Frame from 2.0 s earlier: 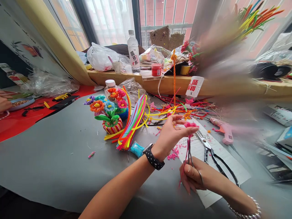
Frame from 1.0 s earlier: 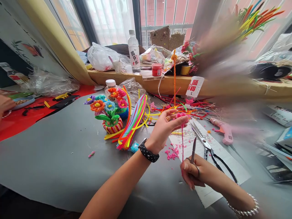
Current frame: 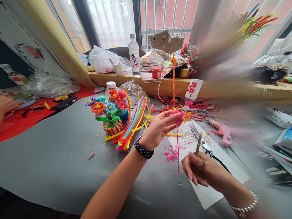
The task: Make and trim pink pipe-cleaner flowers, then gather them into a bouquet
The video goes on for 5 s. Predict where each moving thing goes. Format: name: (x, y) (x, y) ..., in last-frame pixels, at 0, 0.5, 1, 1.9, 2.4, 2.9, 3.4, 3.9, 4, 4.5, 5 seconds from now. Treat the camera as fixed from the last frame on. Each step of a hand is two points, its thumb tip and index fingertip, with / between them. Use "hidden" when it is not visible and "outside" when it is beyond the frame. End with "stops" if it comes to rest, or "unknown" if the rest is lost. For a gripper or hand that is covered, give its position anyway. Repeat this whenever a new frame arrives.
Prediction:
pink pipe-cleaner flower with long stem: (178, 117) (178, 117) (178, 116) (180, 117) (178, 115) (189, 121) (197, 128) stops
small metal scissors: (198, 150) (196, 147) (197, 142) (206, 148) (206, 146) (196, 154) stops
left hand: (179, 116)/(181, 113) (179, 115)/(181, 113) (179, 114)/(182, 114) (180, 114)/(182, 115) (178, 114)/(176, 111) (189, 122)/(190, 116) (197, 129)/(198, 125) (198, 129)/(199, 126) (197, 129)/(199, 125) (195, 127)/(196, 122) (196, 128)/(198, 118)
right hand: (186, 152)/(189, 180) (187, 145)/(180, 162) (191, 144)/(190, 170) (183, 150)/(182, 158) (187, 147)/(178, 155) (205, 175)/(175, 183) (200, 171)/(182, 193) (196, 173)/(191, 201) (195, 172)/(190, 202) (189, 169)/(190, 203) (200, 169)/(189, 201)

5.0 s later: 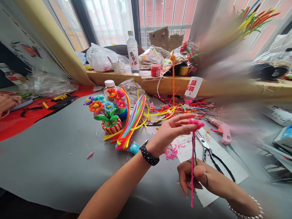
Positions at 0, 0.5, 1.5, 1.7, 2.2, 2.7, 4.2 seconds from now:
right hand: (199, 168)/(188, 200) (202, 174)/(188, 197) (192, 169)/(193, 198) (190, 168)/(194, 196) (186, 167)/(196, 198) (198, 172)/(192, 194) (193, 169)/(192, 192)

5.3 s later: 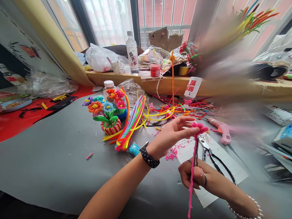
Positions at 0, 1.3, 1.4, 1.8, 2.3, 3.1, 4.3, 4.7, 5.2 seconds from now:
pink pipe-cleaner flower with long stem: (199, 130) (196, 125) (196, 126) (191, 126) (193, 128) stops
small metal scissors: (196, 157) (208, 148) (211, 147) (210, 147) (212, 149) (193, 155) stops
left hand: (199, 129)/(197, 121) (195, 126)/(195, 117) (196, 126)/(194, 118) (195, 126)/(193, 119) (193, 125)/(190, 119) (198, 129)/(191, 118) (196, 126)/(189, 117) (195, 124)/(188, 117) (196, 127)/(190, 118)
right hand: (194, 168)/(193, 193) (189, 152)/(185, 171) (191, 149)/(181, 158) (190, 153)/(194, 164) (185, 152)/(192, 163) (190, 172)/(186, 189) (185, 162)/(193, 194) (182, 161)/(196, 193) (189, 166)/(192, 192)

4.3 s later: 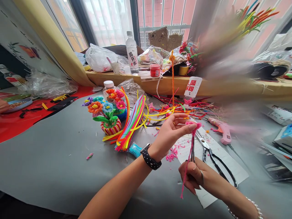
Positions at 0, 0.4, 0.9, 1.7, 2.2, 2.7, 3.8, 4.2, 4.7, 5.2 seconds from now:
pink pipe-cleaner flower with long stem: (194, 128) (194, 126) (195, 128) (196, 129) (196, 128) (197, 129) (191, 123) (190, 122) (180, 115) (200, 130)
small metal scissors: (193, 153) (192, 152) (192, 154) (193, 154) (194, 155) (194, 154) (205, 144) (209, 147) (205, 141) (198, 150)
left hand: (196, 126)/(189, 117) (195, 124)/(188, 117) (196, 127)/(190, 118) (197, 128)/(192, 120) (197, 126)/(192, 119) (198, 128)/(193, 121) (191, 124)/(185, 113) (193, 126)/(186, 117) (189, 122)/(186, 122) (202, 140)/(200, 143)
right hand: (185, 162)/(194, 194) (182, 161)/(196, 194) (189, 166)/(192, 192) (182, 162)/(194, 191) (187, 168)/(195, 192) (187, 164)/(194, 189) (186, 144)/(182, 159) (185, 148)/(183, 158) (196, 138)/(182, 161) (193, 154)/(173, 172)

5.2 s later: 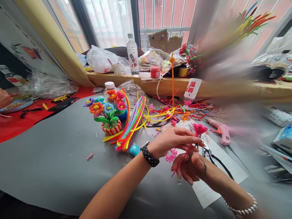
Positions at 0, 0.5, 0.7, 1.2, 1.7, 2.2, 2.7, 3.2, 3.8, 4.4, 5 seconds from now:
pink pipe-cleaner flower with long stem: (199, 131) (192, 123) (190, 121) (178, 112) (174, 112) (177, 113) (180, 115) (180, 116) (180, 116) (178, 115) (175, 112)
small metal scissors: (198, 151) (191, 146) (189, 143) (195, 139) (201, 138) (186, 148) (184, 148) (186, 148) (186, 146) (186, 148) (183, 153)
left hand: (201, 140)/(200, 144) (195, 134)/(195, 138) (191, 130)/(193, 133) (184, 120)/(186, 122) (183, 117)/(185, 121) (186, 121)/(186, 123) (187, 122)/(187, 125) (188, 125)/(187, 126) (187, 125)/(187, 125) (187, 123)/(186, 124) (182, 119)/(182, 122)
right hand: (192, 154)/(173, 173) (195, 158)/(173, 166) (183, 151)/(181, 159) (183, 150)/(181, 153) (185, 149)/(187, 156) (187, 160)/(183, 168) (188, 165)/(184, 173) (197, 168)/(184, 175) (192, 163)/(188, 174) (188, 160)/(190, 174) (191, 170)/(181, 175)

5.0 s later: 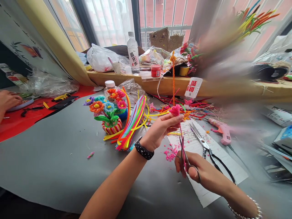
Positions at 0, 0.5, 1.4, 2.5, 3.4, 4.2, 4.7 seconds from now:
pink pipe-cleaner flower with long stem: (175, 111) (177, 112) (173, 109) (173, 109) (174, 100) (172, 101) (167, 100)
small metal scissors: (183, 152) (184, 150) (183, 149) (188, 146) (190, 144) (184, 149) (185, 148)
right hand: (192, 170)/(181, 174) (193, 170)/(187, 176) (190, 166)/(181, 171) (185, 155)/(190, 171) (193, 160)/(180, 169) (188, 165)/(189, 179) (183, 163)/(192, 179)

